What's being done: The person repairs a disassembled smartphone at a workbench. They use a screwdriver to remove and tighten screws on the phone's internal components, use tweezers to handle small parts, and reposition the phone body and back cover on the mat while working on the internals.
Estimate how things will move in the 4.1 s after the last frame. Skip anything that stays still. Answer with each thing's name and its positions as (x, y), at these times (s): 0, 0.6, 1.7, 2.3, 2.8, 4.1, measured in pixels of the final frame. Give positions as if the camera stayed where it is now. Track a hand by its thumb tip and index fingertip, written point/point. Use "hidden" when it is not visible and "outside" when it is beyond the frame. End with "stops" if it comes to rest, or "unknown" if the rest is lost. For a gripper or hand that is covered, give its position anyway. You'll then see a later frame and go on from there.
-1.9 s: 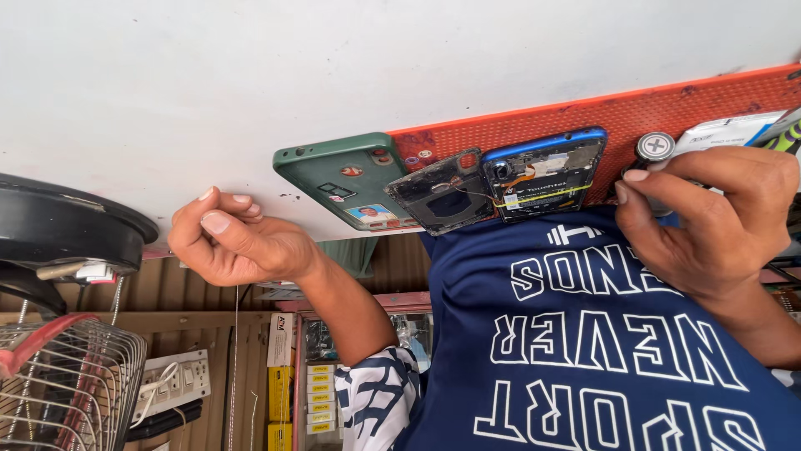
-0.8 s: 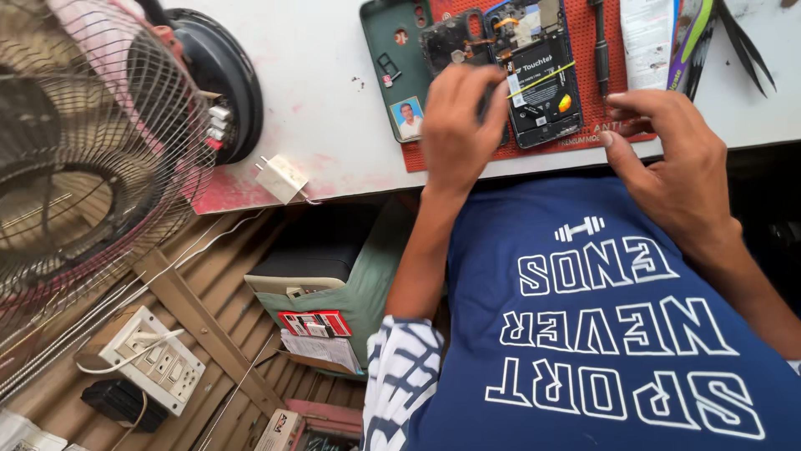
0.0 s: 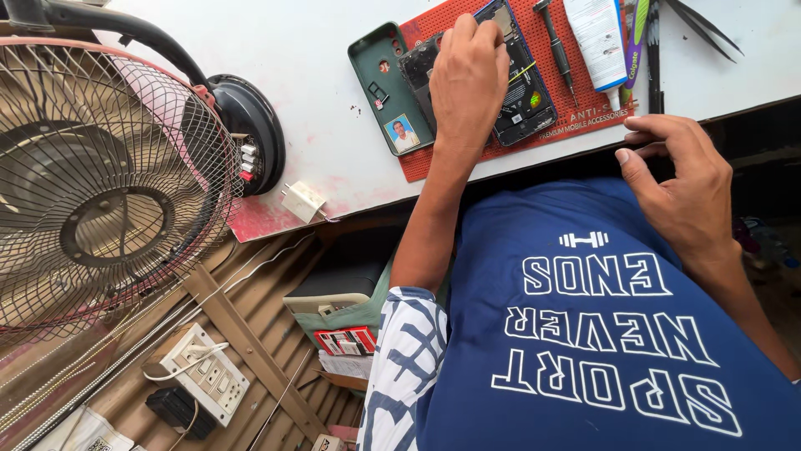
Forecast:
dark precision screwdriver: (557, 48) (557, 48) (557, 48) (557, 48) (557, 48) (402, 52)
opened blue smartphone: (521, 78) (521, 78) (521, 78) (496, 88) (482, 104) (449, 104)
left hand: (504, 39)/(495, 39) (498, 8)/(487, 4) (509, 140)/(477, 107) (513, 141)/(486, 110) (457, 120)/(424, 90) (435, 88)/(409, 52)
right hand: (624, 152)/(636, 125) (620, 150)/(631, 124) (543, 120)/(548, 72) (535, 115)/(539, 61) (545, 75)/(543, 36) (422, 51)/(419, 34)

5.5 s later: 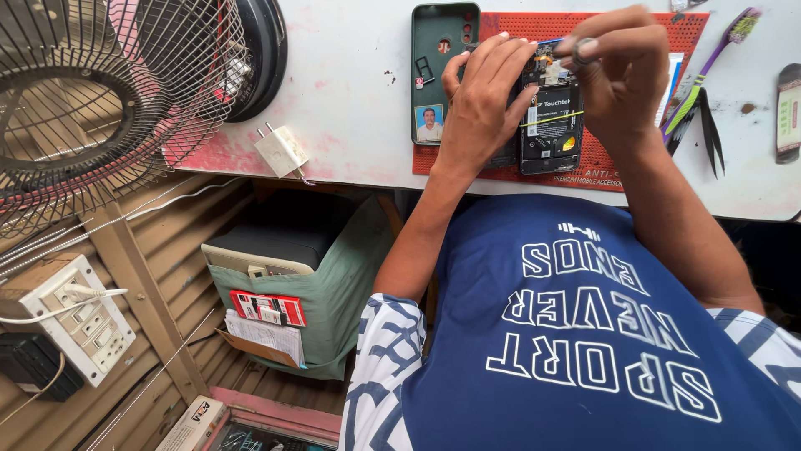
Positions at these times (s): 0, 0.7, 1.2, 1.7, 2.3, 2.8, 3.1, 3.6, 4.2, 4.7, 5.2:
dark precision screwdriver: (571, 54) (587, 49) (600, 75) (581, 85) (579, 77) (589, 63) (592, 61) (591, 57) (600, 55) (598, 58) (581, 64)
left hand: (540, 83)/(534, 35) (389, 114)/(373, 99) (394, 117)/(379, 102) (397, 119)/(385, 105) (398, 112)/(389, 98) (401, 106)/(392, 92) (404, 103)/(396, 89) (408, 99)/(399, 85) stops
right hand: (569, 53)/(593, 39) (593, 46)/(624, 35) (617, 73)/(643, 67) (563, 89)/(601, 76) (573, 93)/(607, 75) (588, 85)/(618, 62) (590, 78)/(620, 61) (600, 73)/(626, 55) (611, 54)/(634, 48) (608, 59)/(631, 51) (577, 79)/(607, 63)

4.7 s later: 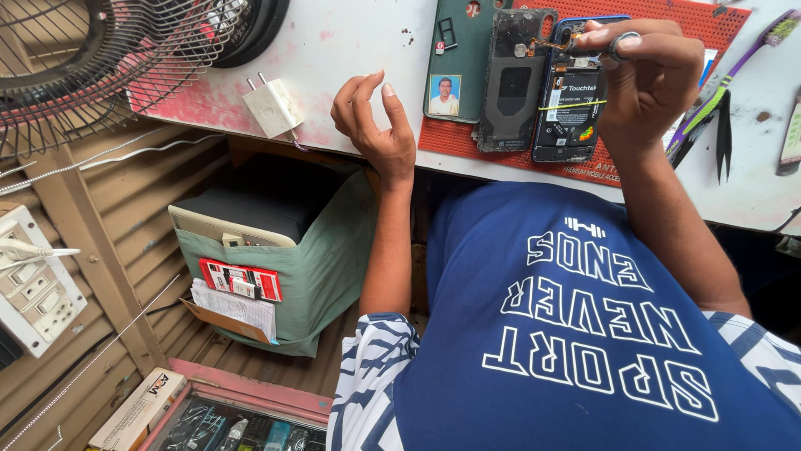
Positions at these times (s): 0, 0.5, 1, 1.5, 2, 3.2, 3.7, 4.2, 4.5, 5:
dark precision screwdriver: (593, 49) (574, 53) (578, 49) (605, 34) (602, 6) (570, 5) outside outside outside outside
right hand: (603, 52)/(629, 45) (568, 69)/(602, 55) (575, 69)/(602, 49) (633, 25)/(662, 24) outside (566, 6)/outside outside outside outside outside

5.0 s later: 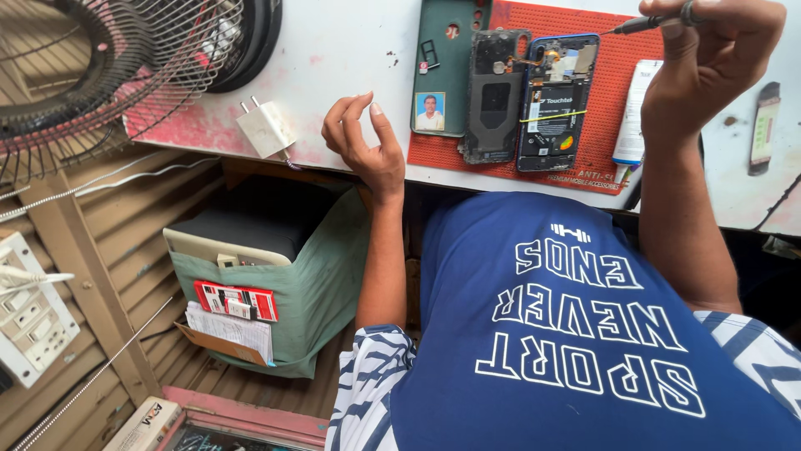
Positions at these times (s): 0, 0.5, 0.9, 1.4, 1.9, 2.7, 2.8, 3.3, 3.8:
dark precision screwdriver: (643, 23) (615, 32) (604, 34) (580, 50) (565, 56) (577, 55) (571, 52) (584, 56) (730, 79)
opened blue smartphone: (556, 104) (556, 104) (556, 104) (556, 104) (556, 104) (538, 111) (537, 112) (540, 114) (553, 106)
left hand: (373, 92)/(368, 79) (369, 94)/(364, 79) (366, 93)/(361, 79) (366, 96)/(361, 82) (369, 99)/(363, 85) (539, 93)/(548, 28) (538, 92)/(549, 29) (541, 94)/(551, 31) (561, 80)/(566, 23)
right hand: (664, 1)/(699, 2) (632, 21)/(663, 15) (593, 44)/(644, 21) (568, 59)/(620, 40) (583, 55)/(612, 42) (583, 48)/(617, 26) (577, 60)/(614, 31) (599, 38)/(632, 27) (748, 31)/(742, 17)

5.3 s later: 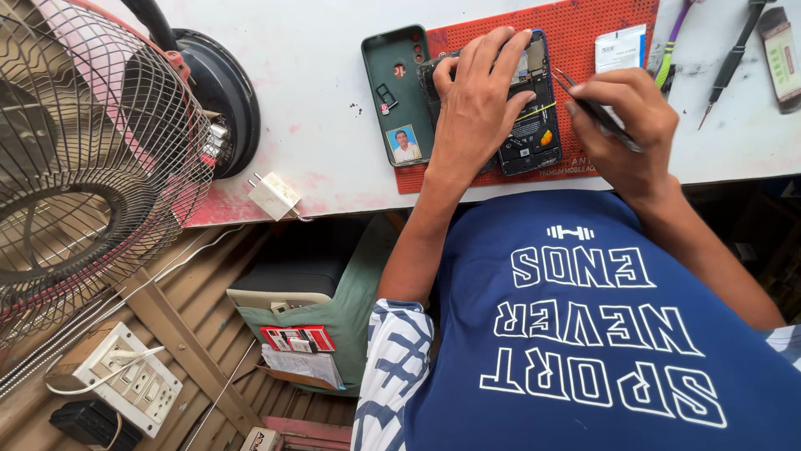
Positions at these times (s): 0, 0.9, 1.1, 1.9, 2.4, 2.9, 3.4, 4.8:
black tweezers: (598, 113) (594, 168) (591, 168) (583, 167) (570, 167) (582, 159) (584, 159) (583, 146)
opened blue smartphone: (526, 106) (541, 131) (540, 133) (538, 136) (533, 131) (529, 131) stops
left hand: (531, 96)/(525, 32) (541, 122)/(551, 66) (539, 125)/(544, 62) (536, 122)/(532, 59) (532, 118)/(529, 55) (522, 120)/(520, 52) (527, 119)/(524, 51) (505, 98)/(527, 39)
right hand: (572, 101)/(581, 89) (571, 151)/(579, 135) (571, 151)/(579, 135) (570, 151)/(566, 130) (550, 149)/(555, 127) (563, 152)/(571, 126) (560, 144)/(565, 119) (562, 151)/(572, 134)

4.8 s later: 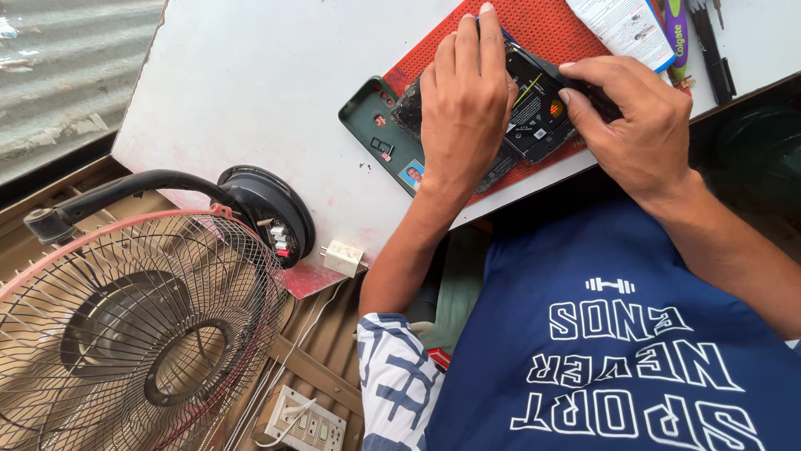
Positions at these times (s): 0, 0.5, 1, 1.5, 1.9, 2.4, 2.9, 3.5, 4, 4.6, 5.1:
black tweezers: (576, 85) (580, 79) (629, 79) (570, 83) (595, 50) (550, 81) (537, 94) (569, 71) (566, 73) (548, 75) (576, 78)
left hand: (495, 68)/(481, 8) (485, 50)/(481, 0) (478, 41)/outside (490, 52)/(487, 2) (491, 59)/(483, 12) (496, 60)/(489, 30) (495, 60)/(491, 31) (502, 51)/(496, 33) (501, 49)/(495, 30) (504, 46)/(498, 6) (501, 47)/(502, 0)
right hand: (570, 92)/(570, 72) (576, 87)/(574, 72) (630, 89)/(619, 75) (561, 90)/(570, 67) (575, 67)/(587, 43) (540, 81)/(551, 67) (527, 79)/(536, 73) (551, 67)/(556, 57) (551, 70)/(557, 58) (538, 68)/(546, 62) (546, 67)/(565, 65)

